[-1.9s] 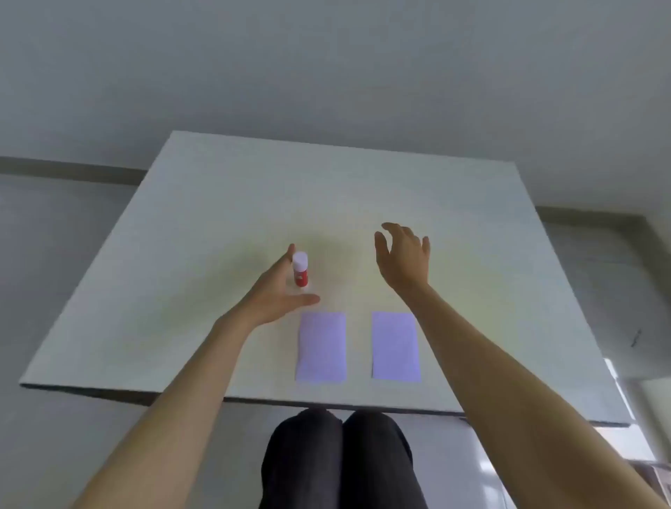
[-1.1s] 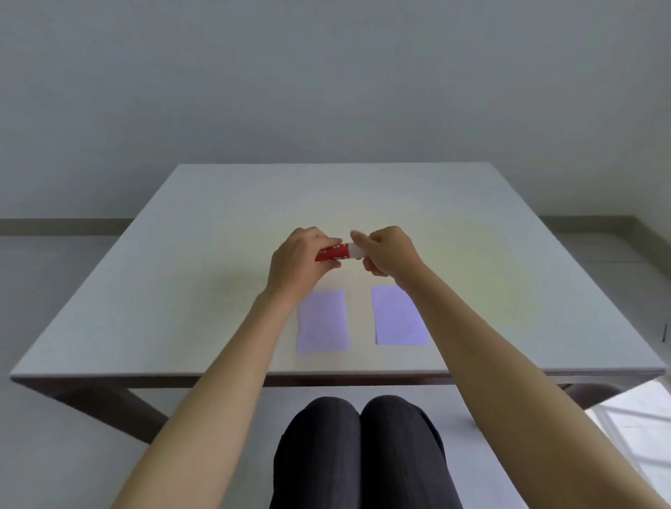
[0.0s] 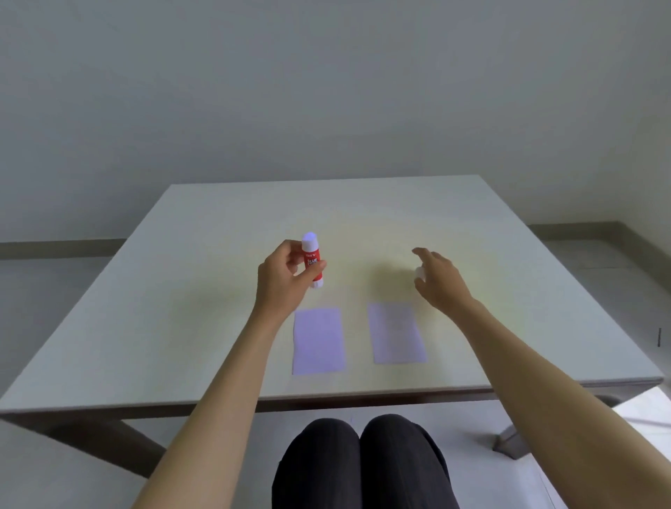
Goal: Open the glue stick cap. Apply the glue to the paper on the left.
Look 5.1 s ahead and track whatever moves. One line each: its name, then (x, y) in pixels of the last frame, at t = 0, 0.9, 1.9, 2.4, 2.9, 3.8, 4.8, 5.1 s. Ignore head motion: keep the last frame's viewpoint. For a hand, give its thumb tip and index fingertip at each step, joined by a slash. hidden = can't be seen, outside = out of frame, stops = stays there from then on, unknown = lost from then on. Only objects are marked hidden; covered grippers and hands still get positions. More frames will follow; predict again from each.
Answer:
red glue stick: (312, 260) (327, 252) (359, 258) (333, 312) (346, 318) (361, 341) (341, 320) (372, 291)
left hand: (319, 262)/(312, 256) (339, 250)/(325, 251) (323, 306)/(317, 268) (313, 360)/(309, 304) (312, 359)/(309, 306) (312, 359)/(309, 307) (313, 361)/(308, 305) (316, 349)/(307, 293)
right hand: (423, 276)/(417, 252) (351, 263)/(337, 274) (361, 273)/(358, 258) (330, 312)/(327, 300) (343, 319)/(340, 307) (362, 339)/(355, 336) (341, 320)/(333, 314) (377, 296)/(362, 298)

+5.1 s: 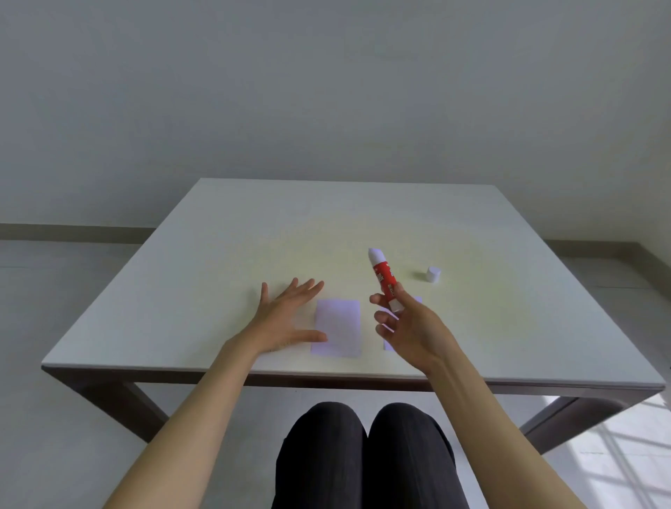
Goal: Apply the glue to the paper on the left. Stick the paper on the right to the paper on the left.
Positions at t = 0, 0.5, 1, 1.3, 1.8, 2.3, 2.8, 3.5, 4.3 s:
red glue stick: (385, 279) (323, 259) (296, 259) stops
lavender paper with writing: (338, 327) (338, 327) (338, 324) (334, 338) (382, 274) (393, 271) (404, 313) (404, 320) (371, 319)
left hand: (328, 332)/(322, 281) (327, 257)/(322, 258) (301, 255)/(292, 258) (300, 262)/(291, 263) (338, 274)/(338, 280) (370, 276)/(373, 280) (380, 310)/(381, 317) (381, 315)/(380, 322) (359, 334)/(357, 293)
right hand: (389, 285)/(374, 287) (338, 308)/(345, 295) (314, 391)/(327, 362) (328, 388)/(330, 382) (412, 280)/(411, 282) (425, 290)/(423, 294) (430, 328)/(434, 336) (432, 339)/(437, 342) (393, 329)/(382, 311)

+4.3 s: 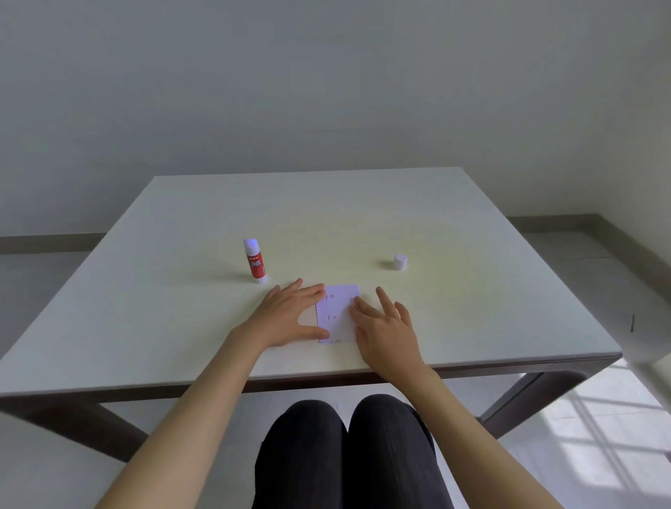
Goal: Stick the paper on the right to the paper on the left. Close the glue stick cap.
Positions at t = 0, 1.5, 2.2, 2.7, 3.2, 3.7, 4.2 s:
red glue stick: (256, 262) (256, 262) (256, 262) (256, 262) (256, 262) (275, 261) (312, 262)
left hand: (328, 330)/(324, 287) (326, 335)/(322, 286) (326, 336)/(321, 286) (328, 335)/(322, 287) (252, 271)/(239, 265) (280, 254)/(285, 262) (314, 255)/(318, 250)
right hand: (361, 322)/(350, 304) (341, 319)/(346, 281) (345, 316)/(352, 279) (326, 330)/(334, 286) (329, 325)/(342, 274) (339, 307)/(345, 272) (319, 288)/(334, 289)

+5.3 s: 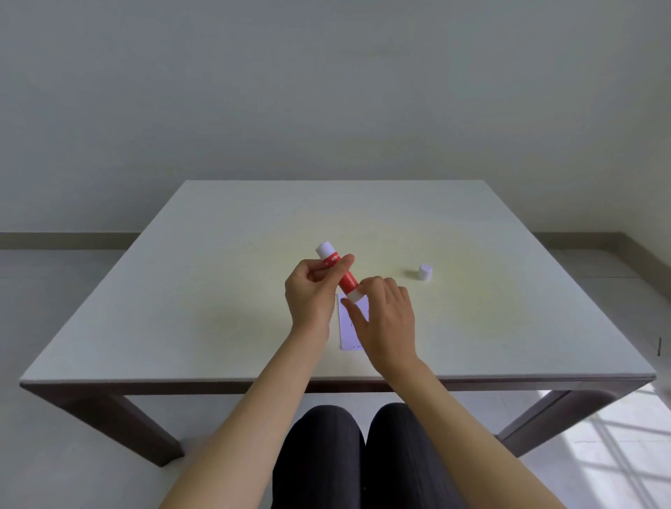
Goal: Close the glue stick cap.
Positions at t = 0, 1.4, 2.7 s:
red glue stick: (341, 273) (333, 288) (305, 268)
white glue stick cap: (425, 272) (352, 277) (303, 250)
left hand: (349, 256)/(336, 266) (349, 293)/(328, 282) (328, 276)/(292, 262)
right hand: (342, 300)/(359, 297) (347, 270)/(347, 269) (370, 295)/(373, 307)

